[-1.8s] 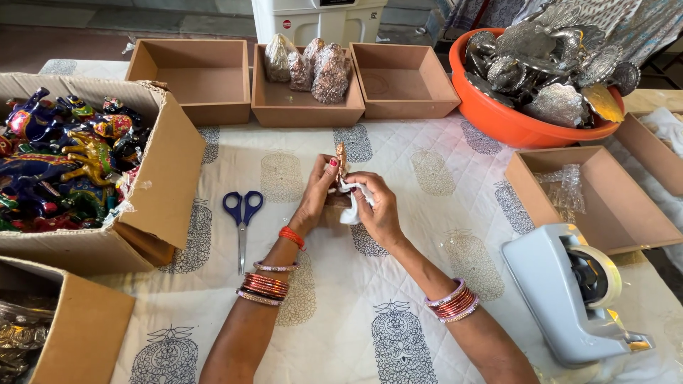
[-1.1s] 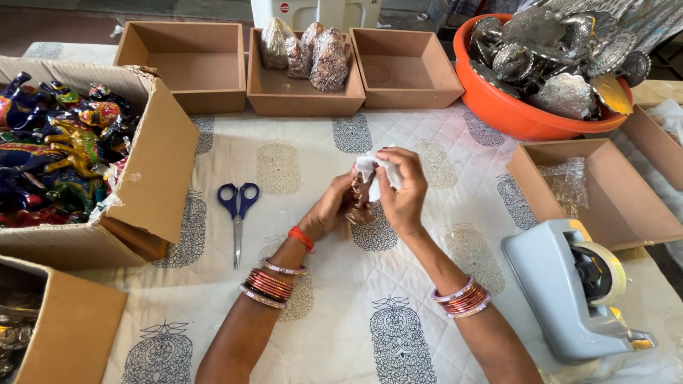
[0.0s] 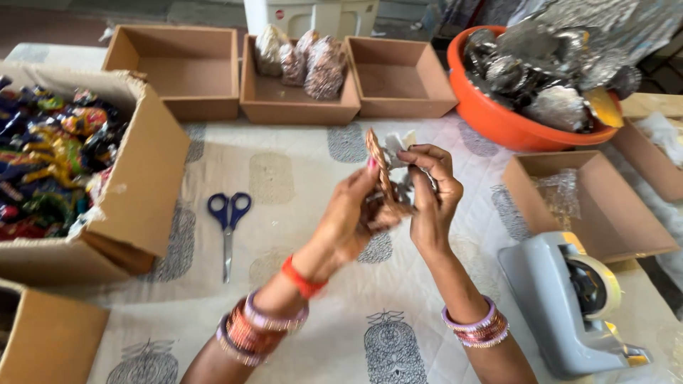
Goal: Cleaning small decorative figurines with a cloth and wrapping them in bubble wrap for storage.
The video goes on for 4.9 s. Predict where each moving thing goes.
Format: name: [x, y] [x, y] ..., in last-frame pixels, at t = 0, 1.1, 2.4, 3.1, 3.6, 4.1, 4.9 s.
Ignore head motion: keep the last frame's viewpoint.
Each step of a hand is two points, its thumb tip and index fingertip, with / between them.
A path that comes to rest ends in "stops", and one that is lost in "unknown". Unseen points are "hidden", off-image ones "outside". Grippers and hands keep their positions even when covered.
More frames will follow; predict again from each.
copper figurine: [384, 179] [389, 179] [344, 169] [348, 186] [346, 189] [341, 181] [333, 180]
white cloth: [399, 155] [414, 138] [367, 179] [369, 162] [366, 165] [360, 168] [354, 176]
left hand: [372, 165]/[388, 172] [374, 170]/[370, 171] [342, 163]/[358, 157] [350, 162]/[364, 163] [347, 164]/[360, 163] [342, 165]/[359, 164] [330, 158]/[354, 164]
right hand: [415, 174]/[403, 159] [407, 169]/[402, 160] [366, 182]/[363, 171] [371, 180]/[367, 159] [372, 182]/[363, 167] [371, 184]/[360, 169] [360, 189]/[352, 173]

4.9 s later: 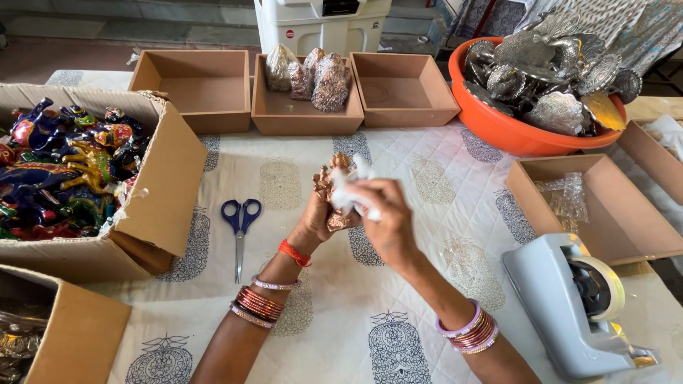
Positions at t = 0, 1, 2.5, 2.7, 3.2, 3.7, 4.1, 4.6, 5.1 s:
copper figurine: [336, 194] [340, 178] [353, 176] [349, 171] [351, 175] [349, 175] [353, 179] [350, 180] [346, 184]
white cloth: [353, 189] [355, 200] [359, 202] [351, 202] [352, 209] [358, 203] [361, 203] stops
left hand: [332, 174]/[356, 179] [332, 170]/[349, 171] [345, 182]/[342, 175] [340, 178]/[336, 173] [342, 179]/[336, 180] [344, 183]/[339, 178] [338, 182]/[349, 190] [332, 180]/[353, 185] [327, 181]/[353, 182]
right hand: [360, 202]/[351, 187] [366, 207]/[350, 201] [376, 202]/[358, 193] [357, 211]/[346, 198] [358, 212]/[351, 199] [360, 207]/[358, 192] [360, 207]/[362, 194] [358, 209]/[361, 197] [359, 205]/[365, 201]

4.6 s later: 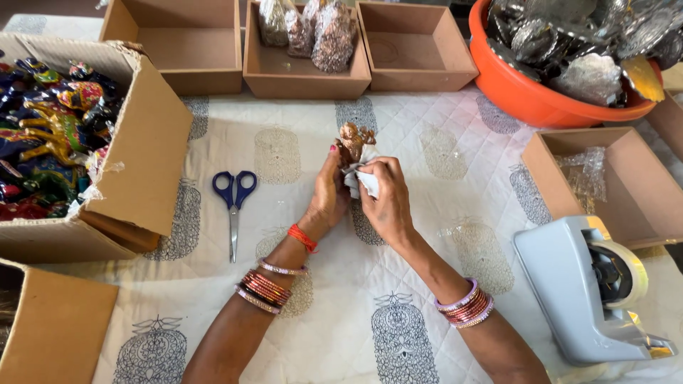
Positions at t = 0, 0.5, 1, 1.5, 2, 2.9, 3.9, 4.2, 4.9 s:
copper figurine: [352, 149] [348, 154] [353, 151] [353, 147] [356, 150] [359, 153] [328, 150] [353, 164] [340, 164]
white cloth: [363, 180] [366, 179] [353, 184] [356, 176] [353, 174] [352, 185] [341, 183] [373, 198] [368, 177]
left hand: [333, 149]/[355, 155] [327, 150]/[355, 152] [333, 148]/[359, 162] [334, 148]/[360, 169] [339, 149]/[359, 155] [343, 150]/[357, 159] [311, 143]/[341, 155] [326, 149]/[353, 157] [351, 154]/[347, 142]
right hand: [361, 182]/[365, 170] [362, 178]/[369, 173] [354, 193]/[357, 182] [354, 193]/[351, 185] [359, 194]/[350, 183] [359, 195]/[359, 179] [340, 202]/[339, 194] [378, 170]/[373, 176] [367, 183]/[365, 178]

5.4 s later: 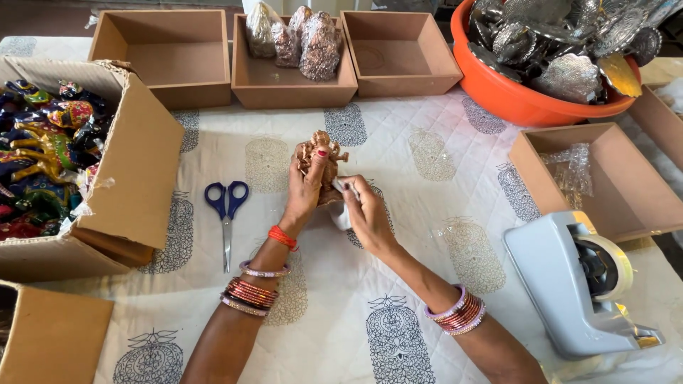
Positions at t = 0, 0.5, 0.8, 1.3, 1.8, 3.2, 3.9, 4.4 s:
copper figurine: [322, 165] [312, 203] [333, 224] [372, 211] [404, 231] stops
white cloth: [343, 208] [407, 173] [388, 177] [498, 206] stops
left hand: [321, 149]/[327, 149] [321, 192]/[295, 183] [325, 238]/[305, 198] [354, 222]/[333, 201] [473, 324]/[506, 326] outside outside outside
right hand: [346, 189]/[338, 185] [408, 190]/[408, 176] [358, 194]/[373, 179] [459, 245]/[458, 222] outside outside outside outside

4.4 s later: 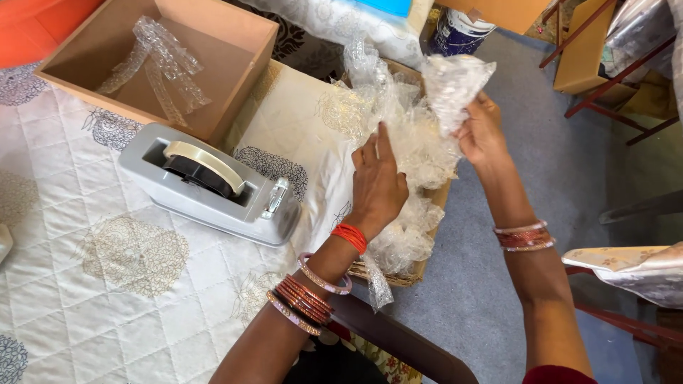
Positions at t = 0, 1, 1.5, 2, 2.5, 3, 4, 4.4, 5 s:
bubble wrap sheet: [452, 94] [507, 49] [437, 106] [575, 161] [565, 168] [377, 67] [299, 157] [168, 225] [358, 234]
left hand: [398, 179]/[375, 123] [385, 178]/[382, 130] [379, 201]/[380, 164] [479, 245]/[486, 217] [523, 192]/[569, 160] [339, 84]/[349, 23] [266, 131]/[261, 122] [177, 173]/[160, 170] [367, 227]/[376, 211]
right hand: [456, 92]/[454, 83] [500, 78]/[523, 51] [403, 202]/[440, 141] [475, 136]/[469, 116] [429, 124]/[432, 92] [372, 144]/[370, 117] [362, 97]/[351, 104] [407, 105]/[399, 91] [387, 153]/[382, 144]

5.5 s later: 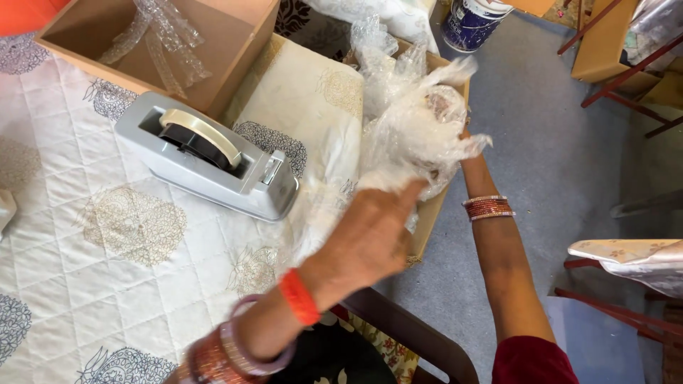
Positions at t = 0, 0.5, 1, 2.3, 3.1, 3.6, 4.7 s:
bubble wrap sheet: [368, 203] [393, 196] [375, 215] [375, 215] [375, 215] [375, 215] hidden
bubble wrap sheet: [425, 126] [422, 112] [439, 113] [387, 128] [373, 114] [236, 68] outside
left hand: [388, 234]/[416, 188] [399, 239]/[402, 214] [439, 191]/[442, 176] [360, 147]/[329, 133] [363, 134]/[342, 99] [117, 99]/[151, 121] outside
right hand: [429, 106]/[422, 93] [455, 90]/[436, 88] [443, 91]/[432, 86] [411, 136]/[431, 74] [422, 100]/[409, 77] [331, 19]/outside outside

